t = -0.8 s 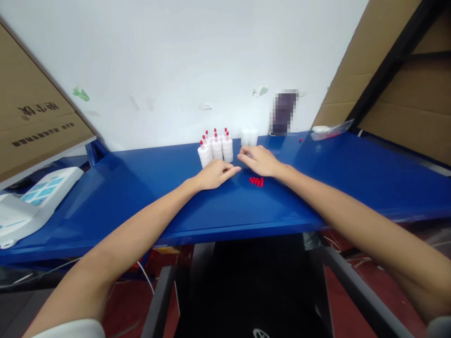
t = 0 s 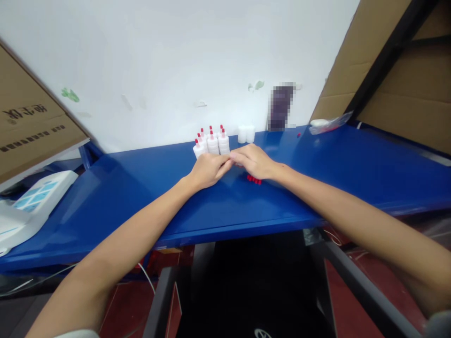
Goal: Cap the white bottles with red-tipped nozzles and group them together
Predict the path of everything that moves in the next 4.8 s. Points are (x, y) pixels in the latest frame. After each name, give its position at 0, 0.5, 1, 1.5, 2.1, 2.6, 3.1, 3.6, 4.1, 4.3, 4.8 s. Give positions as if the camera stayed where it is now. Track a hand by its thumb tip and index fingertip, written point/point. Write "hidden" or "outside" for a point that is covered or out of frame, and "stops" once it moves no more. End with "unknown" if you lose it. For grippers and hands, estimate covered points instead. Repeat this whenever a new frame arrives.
translucent nozzle cap with red tip: (238, 158) (240, 153) (241, 149) (240, 148) (235, 155) (232, 159) (239, 158) (236, 159) (234, 160) (232, 163) (226, 170)
left hand: (232, 162)/(231, 166) (234, 165)/(228, 172) (237, 170)/(222, 181) (236, 170)/(223, 182) (238, 169)/(230, 181) (234, 162)/(227, 175) (238, 168)/(230, 179) (238, 169)/(229, 180) (239, 170)/(229, 180) (237, 168)/(232, 177) (234, 159)/(228, 173)
right hand: (227, 155)/(237, 169) (233, 162)/(240, 170) (243, 154)/(239, 153) (233, 148)/(242, 155) (234, 161)/(232, 155) (236, 155)/(243, 160) (245, 147)/(242, 149) (245, 152)/(242, 157) (246, 147)/(248, 153) (247, 148)/(245, 150) (248, 136)/(253, 146)

